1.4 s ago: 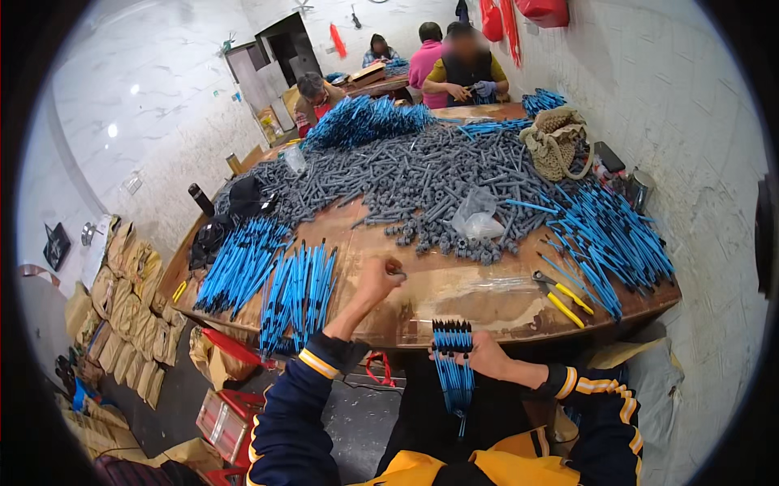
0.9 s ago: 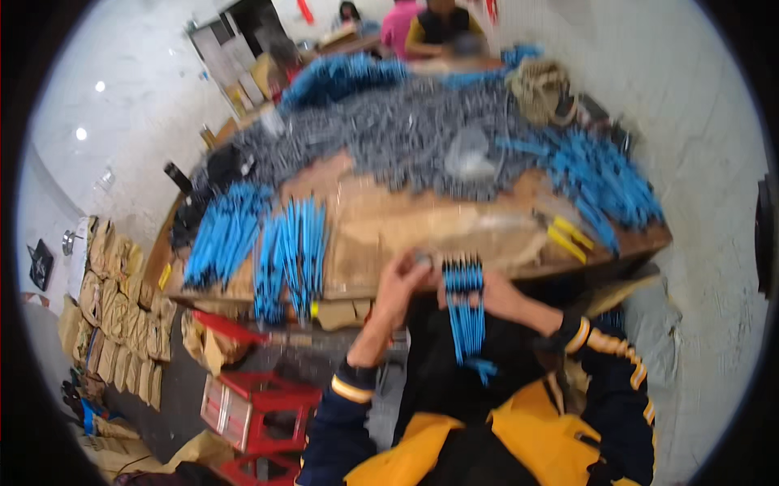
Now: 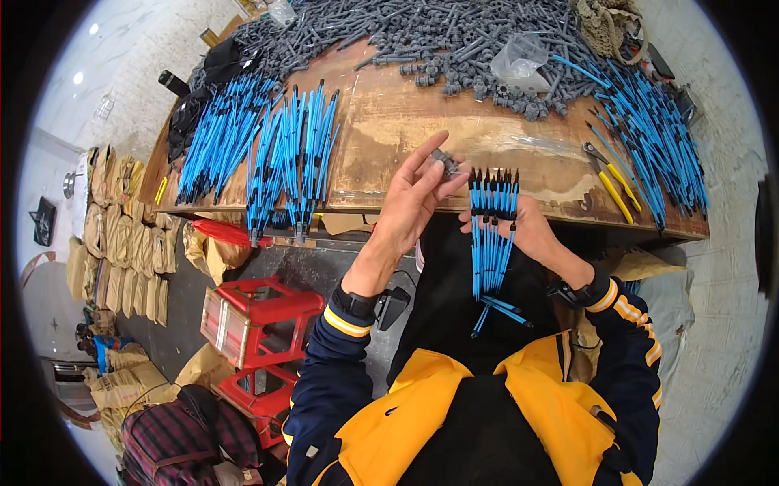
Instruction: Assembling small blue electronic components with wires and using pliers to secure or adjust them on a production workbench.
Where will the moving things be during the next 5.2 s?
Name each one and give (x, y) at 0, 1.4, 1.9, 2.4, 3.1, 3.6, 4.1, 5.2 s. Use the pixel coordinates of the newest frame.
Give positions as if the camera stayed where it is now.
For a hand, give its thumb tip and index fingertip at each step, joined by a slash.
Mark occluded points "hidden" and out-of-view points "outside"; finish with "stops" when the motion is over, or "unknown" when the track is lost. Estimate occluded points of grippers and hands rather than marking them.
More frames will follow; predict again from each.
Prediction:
bundle of blue ribs with black tips: (493, 231) (488, 229) (486, 228) (485, 227) (483, 230) (483, 235) (481, 238) (476, 258)
gray plastic notched hub: (444, 163) (459, 160) (455, 167) (451, 163) (454, 163) (463, 170) (461, 169) (455, 197)
left hand: (438, 158)/(445, 137) (448, 166)/(455, 148) (449, 181)/(449, 155) (458, 181)/(444, 154) (456, 177)/(451, 155) (459, 184)/(453, 159) (456, 181)/(453, 160) (445, 209)/(459, 189)
right hand: (486, 224)/(468, 201) (481, 213)/(468, 205) (477, 213)/(466, 206) (475, 216)/(463, 208) (485, 221)/(480, 205) (492, 217)/(480, 206) (492, 222)/(476, 210) (479, 242)/(467, 245)

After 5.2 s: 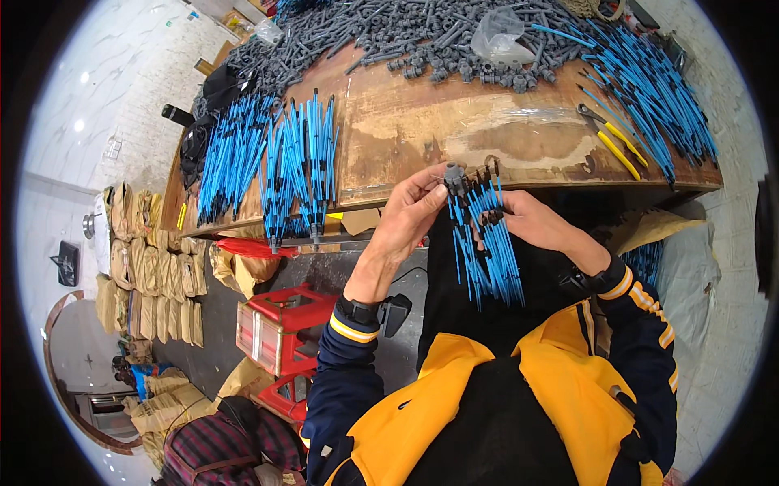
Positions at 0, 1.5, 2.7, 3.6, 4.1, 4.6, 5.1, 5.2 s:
bundle of blue ribs with black tips: (483, 234) (495, 274) (498, 283) stops
gray plastic notched hub: (454, 177) (463, 227) (477, 226) (476, 234) stops
left hand: (445, 190)/(457, 169) (476, 243)/(456, 223) (484, 240)/(491, 219) (479, 248)/(487, 227) (491, 245)/(491, 225) stops
right hand: (484, 219)/(473, 223) (493, 265)/(492, 261) (495, 269)/(495, 262) (494, 271)/(493, 263) (495, 275)/(495, 262) (496, 273)/(502, 243) (508, 261)/(503, 256) (509, 261)/(508, 260)

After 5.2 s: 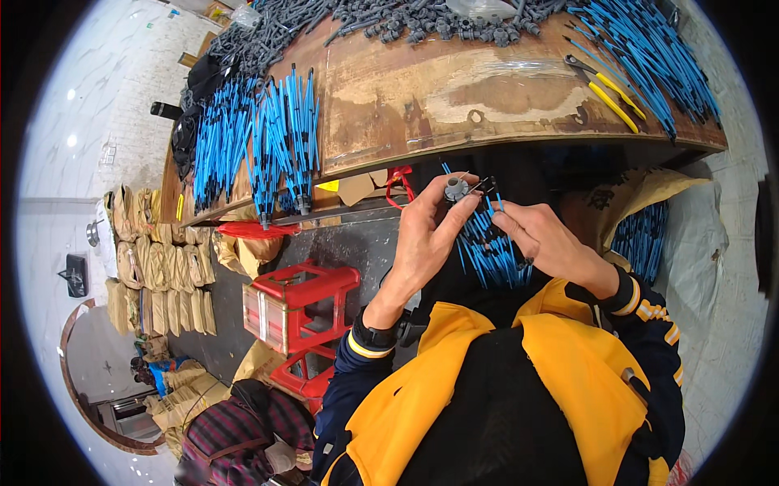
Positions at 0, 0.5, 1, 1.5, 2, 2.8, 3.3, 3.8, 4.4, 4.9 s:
bundle of blue ribs with black tips: (488, 238) (488, 241) (490, 243) (488, 242) (487, 241) (482, 239) (470, 238) (463, 239) (464, 247) (457, 268)
gray plastic notched hub: (456, 191) (459, 192) (460, 193) (460, 194) (459, 193) (455, 188) (434, 183) (421, 181) (428, 195) (407, 234)
left hand: (472, 200)/(471, 180) (470, 203)/(474, 183) (471, 205)/(475, 184) (471, 207)/(476, 185) (470, 204)/(473, 184) (466, 198)/(469, 180) (449, 191)/(454, 173) (429, 185)/(442, 167) (439, 201)/(440, 187) (427, 233)/(417, 221)
right hand: (497, 218)/(497, 217) (499, 220)/(507, 226) (498, 223)/(510, 230) (499, 227)/(513, 231) (497, 225)/(510, 229) (495, 225)/(503, 215) (490, 223)/(476, 195) (473, 224)/(462, 203) (477, 228)/(472, 219) (462, 255)/(454, 244)

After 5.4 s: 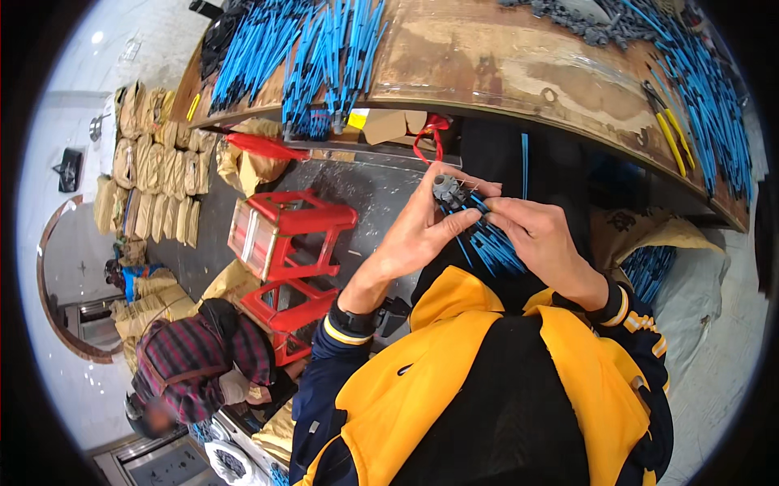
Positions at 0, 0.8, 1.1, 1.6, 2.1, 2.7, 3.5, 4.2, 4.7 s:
bundle of blue ribs with black tips: (487, 237) (515, 216) (526, 206) (521, 242) (517, 250) (517, 231) (516, 232) (518, 229) (524, 218)
gray plastic notched hub: (447, 188) (485, 162) (502, 153) (509, 194) (518, 214) (509, 184) (522, 190) (516, 175) (517, 163)
yellow-handled pliers: (668, 124) (668, 124) (660, 119) (587, 201) (577, 180) (579, 165) (584, 215) (578, 200) (587, 178)
left hand: (478, 210)/(472, 179) (517, 170)/(511, 167) (527, 165)/(519, 161) (541, 213)/(532, 204) (543, 237)/(539, 222) (539, 201)/(528, 194) (545, 234)/(552, 189) (541, 203)/(551, 166) (543, 192)/(552, 160)
right hand: (495, 217)/(492, 203) (601, 166)/(615, 159) (658, 135)/(672, 128) (592, 199)/(575, 155) (597, 167)/(559, 138) (599, 163)/(564, 127) (578, 253)/(588, 207) (577, 231)/(576, 198) (584, 210)/(585, 177)

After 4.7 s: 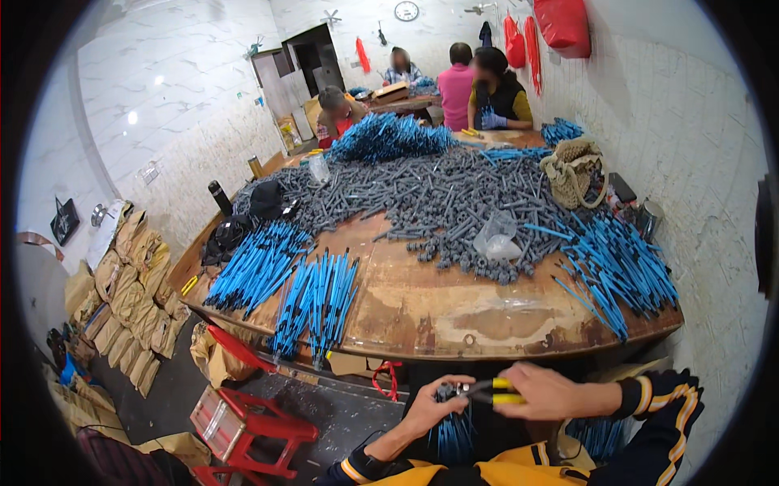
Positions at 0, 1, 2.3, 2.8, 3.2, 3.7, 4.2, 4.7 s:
bundle of blue ribs with black tips: (454, 428) (455, 438) (442, 438) (446, 440) (443, 439) (452, 440) (442, 434) (448, 433)
gray plastic notched hub: (446, 392) (451, 403) (441, 412) (450, 413) (447, 413) (456, 411) (432, 402) (429, 405)
yellow-handled pliers: (493, 391) (495, 400) (486, 413) (489, 418) (485, 421) (498, 413) (496, 410) (497, 421)
left hand: (466, 408)/(472, 385) (468, 418)/(472, 392) (462, 431)/(451, 418) (470, 432)/(456, 420) (467, 433)/(453, 421) (477, 429)/(472, 417) (458, 416)/(454, 401) (460, 414)/(454, 403)
right hand: (495, 411)/(495, 390) (496, 410)/(508, 388) (497, 420)/(506, 422) (501, 424)/(513, 431) (493, 428)/(508, 440) (504, 424)/(529, 430) (503, 419)/(502, 416) (500, 433)/(496, 424)

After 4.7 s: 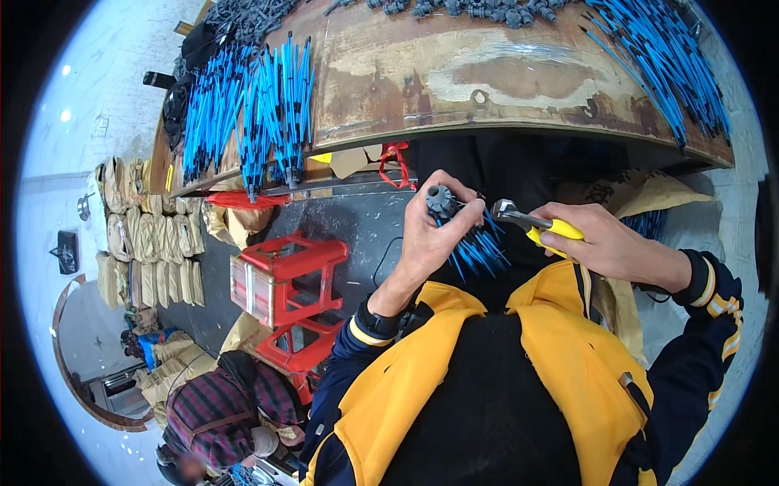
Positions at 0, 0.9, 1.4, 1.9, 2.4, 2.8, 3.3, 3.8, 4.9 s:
gray plastic notched hub: (439, 199) (465, 195) (470, 186) (466, 187) (479, 205) (480, 198) (472, 195) (471, 190) (448, 207)
yellow-handled pliers: (540, 227) (544, 208) (540, 209) (528, 210) (543, 233) (546, 214) (538, 223) (536, 216) (519, 233)
left hand: (485, 210)/(474, 192) (505, 230)/(502, 193) (511, 220)/(504, 189) (504, 223)/(501, 191) (506, 244)/(511, 194) (508, 223)/(513, 186) (498, 221)/(506, 188) (500, 215)/(507, 182) (489, 242)/(485, 209)
right hand: (543, 243)/(536, 225) (564, 220)/(549, 195) (560, 220)/(537, 183) (549, 225)/(532, 183) (540, 275)/(537, 233) (550, 240)/(547, 205) (542, 245)/(535, 223) (538, 247)/(534, 224) (521, 249)/(535, 261)

